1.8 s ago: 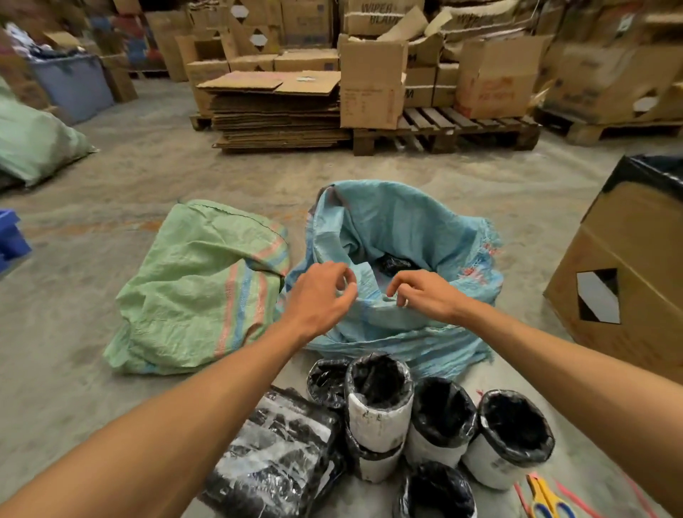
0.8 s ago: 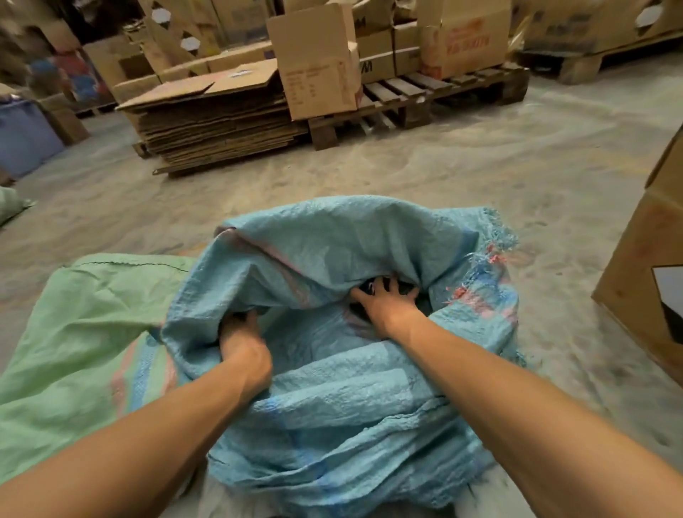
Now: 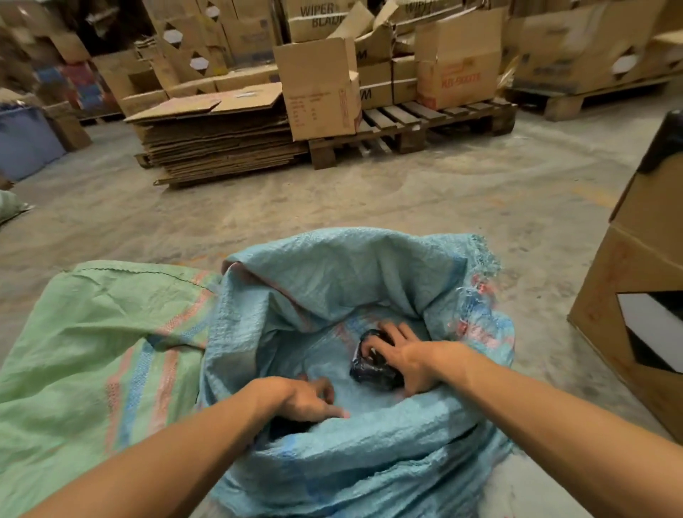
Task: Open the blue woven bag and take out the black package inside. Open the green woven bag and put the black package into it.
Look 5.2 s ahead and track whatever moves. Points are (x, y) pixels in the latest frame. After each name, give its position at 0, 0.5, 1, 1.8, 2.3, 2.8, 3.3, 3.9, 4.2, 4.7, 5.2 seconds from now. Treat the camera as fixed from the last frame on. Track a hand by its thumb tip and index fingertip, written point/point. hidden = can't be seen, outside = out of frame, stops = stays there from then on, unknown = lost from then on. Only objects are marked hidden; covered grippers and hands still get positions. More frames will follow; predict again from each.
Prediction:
blue woven bag: (357, 368) (338, 340) stops
green woven bag: (101, 363) (101, 363) (101, 363) (101, 363) (101, 363) (101, 363) (101, 363) (101, 363) (101, 363) (98, 387) outside
small black wrapped package: (374, 361) (389, 357) (384, 338) (274, 366) outside outside outside stops
round black wrapped package: hidden hidden (419, 352) (421, 389) outside outside outside outside hidden hidden hidden
left hand: (344, 411)/(332, 401) (386, 383)/(389, 343) (379, 367)/(371, 337) (260, 436)/(243, 375) outside outside outside/(191, 481) outside/(13, 447) outside outside outside
right hand: (397, 404)/(369, 344) (431, 364)/(428, 359) (435, 373)/(423, 332) (399, 416)/(421, 349) outside outside (351, 468)/(360, 456) (16, 414)/(72, 375) (51, 508)/(80, 439) (107, 485)/(108, 463) outside

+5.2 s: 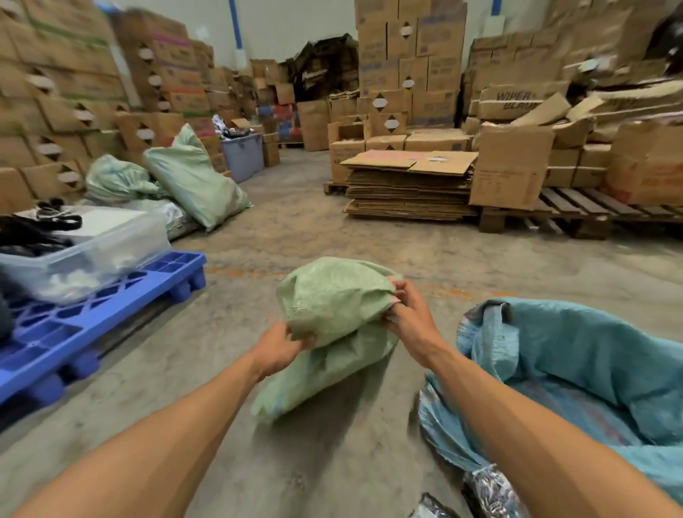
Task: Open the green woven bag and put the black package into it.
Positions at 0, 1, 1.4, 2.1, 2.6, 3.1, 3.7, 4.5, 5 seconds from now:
green woven bag: (331, 326) (295, 356) (325, 360) (314, 360) (291, 373) (252, 353) (250, 351) (289, 367) (289, 364)
left hand: (318, 334)/(314, 317) (295, 244)/(252, 215) (303, 292)/(304, 292) (293, 270)/(339, 207) (266, 247)/(280, 237) (205, 204)/(213, 196) (138, 209)/(158, 225) (156, 258)/(155, 252) (135, 245)/(169, 268)
right hand: (383, 302)/(381, 295) (304, 308)/(296, 297) (360, 230)/(333, 242) (329, 289)/(309, 276) (313, 336)/(309, 340) (336, 298)/(353, 285) (355, 280)/(355, 285) (414, 271)/(404, 256) (411, 250)/(426, 251)

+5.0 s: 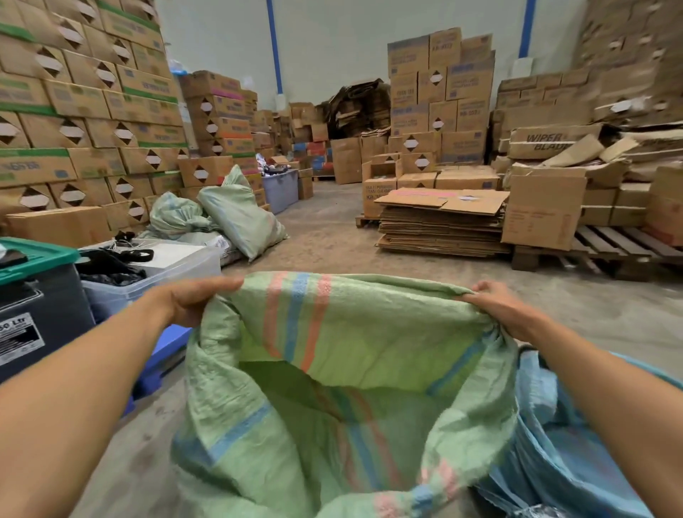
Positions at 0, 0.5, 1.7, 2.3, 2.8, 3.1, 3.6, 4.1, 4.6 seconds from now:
green woven bag: (347, 395) (337, 391) (361, 365) (398, 366) (405, 372) (383, 374) (368, 385) (364, 390) (364, 383)
left hand: (247, 296)/(259, 310) (208, 300)/(199, 299) (230, 316)/(232, 320) (272, 317)/(280, 331) (279, 300)/(286, 320) unknown
right hand: (452, 298)/(465, 299) (476, 332)/(469, 334) (493, 339)/(480, 327) (570, 342)/(552, 354) (570, 340)/(560, 355) (564, 367)/(561, 386) (529, 368)/(514, 337) (549, 333)/(524, 335) (515, 346)/(521, 343)

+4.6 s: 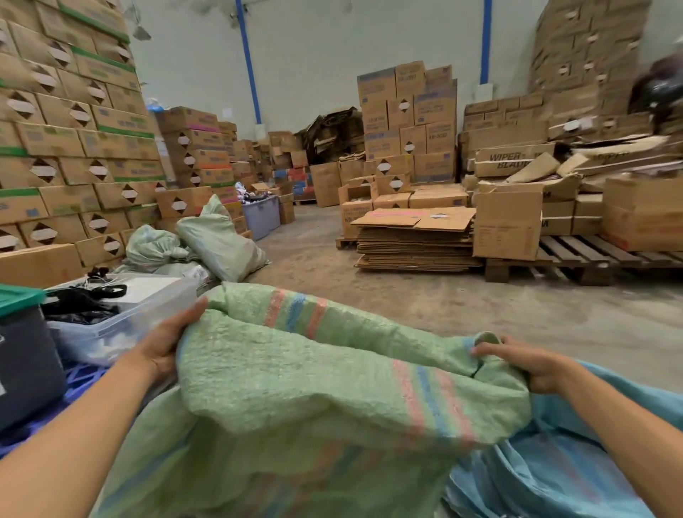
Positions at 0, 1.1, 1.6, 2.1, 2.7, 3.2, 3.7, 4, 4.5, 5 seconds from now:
green woven bag: (326, 406) (318, 386) (317, 379) (326, 352) (345, 403) (345, 382) (342, 395) (347, 422) (316, 434) (289, 459)
left hand: (217, 297)/(232, 311) (160, 305)/(173, 292) (199, 300)/(196, 286) (196, 287)/(206, 294) (229, 395)/(235, 407) (238, 337)/(245, 343) (200, 368)/(210, 371) (218, 354)/(238, 353) (213, 353)/(223, 363) (194, 352)/(208, 363)
right hand: (469, 358)/(478, 354) (471, 294)/(462, 311) (452, 324)/(456, 295) (443, 359)/(439, 352) (499, 363)/(484, 366) (449, 371)/(451, 349) (472, 340)/(470, 325) (351, 441)/(349, 438) (343, 369)/(370, 324) (339, 501)/(339, 408)

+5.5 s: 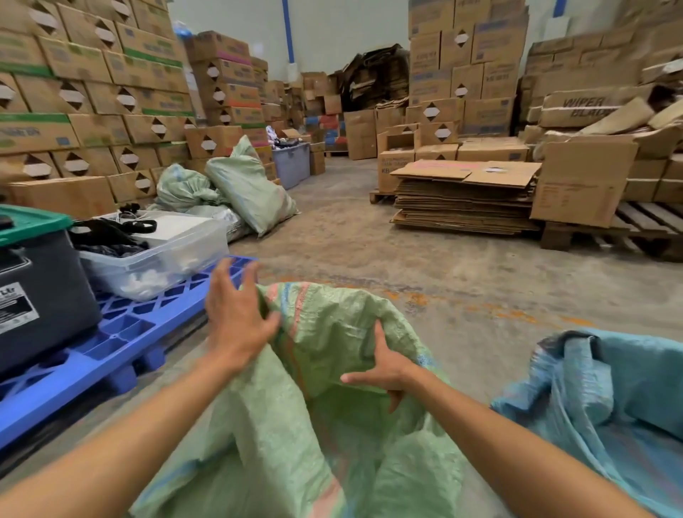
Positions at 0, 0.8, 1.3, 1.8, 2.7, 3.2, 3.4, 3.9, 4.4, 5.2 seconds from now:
green woven bag: (320, 411) (322, 425) (322, 437) (319, 436) (338, 460) (352, 506) stops
small black wrapped package: outside outside outside outside outside outside outside outside (632, 486) (399, 403)
flat black taped package: hidden hidden hidden hidden outside outside outside outside outside (334, 429)
left hand: (281, 314)/(265, 271) (315, 365)/(286, 331) (337, 495)/(348, 475) unknown
right hand: (343, 380)/(380, 316) (391, 490)/(363, 392) (365, 435)/(361, 398) (388, 428)/(369, 391) (420, 411)/(422, 390) (514, 417)/(507, 407) outside/(559, 510) outside/(575, 493) (607, 442)/(615, 441) (403, 380)/(425, 382)

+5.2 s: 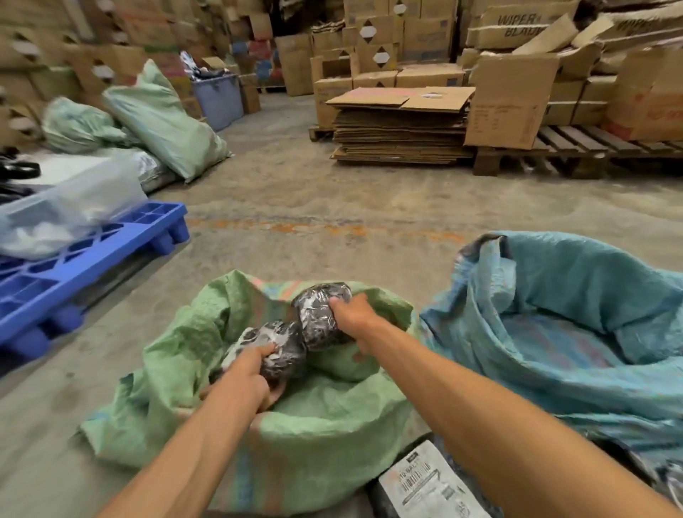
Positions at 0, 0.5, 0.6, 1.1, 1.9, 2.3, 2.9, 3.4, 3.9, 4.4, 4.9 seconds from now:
small black wrapped package: (322, 315) (338, 370) (337, 377) (346, 388) stops
flat black taped package: (261, 350) (281, 383) (282, 389) (280, 400) (280, 400) (280, 400) (280, 400) hidden hidden hidden hidden
flat black package with white label: (427, 486) (427, 486) (427, 486) (427, 486) outside (448, 446) (289, 323) (273, 377) (277, 381) (276, 388) (276, 388)
black cylindrical package with white label: (503, 442) (503, 442) (503, 442) (503, 442) (496, 436) (495, 354) (392, 273) (343, 365) (357, 370) stops
black cylindrical package with white label: (607, 504) (607, 504) (607, 504) (607, 504) (607, 504) (607, 504) (607, 504) (607, 504) (607, 504) (607, 504) (612, 486)
left hand: (282, 347)/(281, 352) (291, 408)/(275, 410) (284, 425)/(270, 422) (360, 356)/(345, 340) (453, 498)/(412, 447) (466, 414)/(421, 372) (270, 303)/(260, 319) (284, 381)/(281, 391) (304, 389)/(227, 400) (503, 387)/(490, 358) (599, 506)/(575, 471)
right hand: (330, 296)/(355, 297) (348, 358)/(371, 330) (353, 368)/(371, 340) (414, 326)/(402, 320) (502, 399)/(486, 389) (512, 334)/(503, 334) (424, 264)/(412, 248) (370, 409)/(358, 369) (377, 358)/(369, 349) (564, 366)/(545, 358) outside/(661, 443)

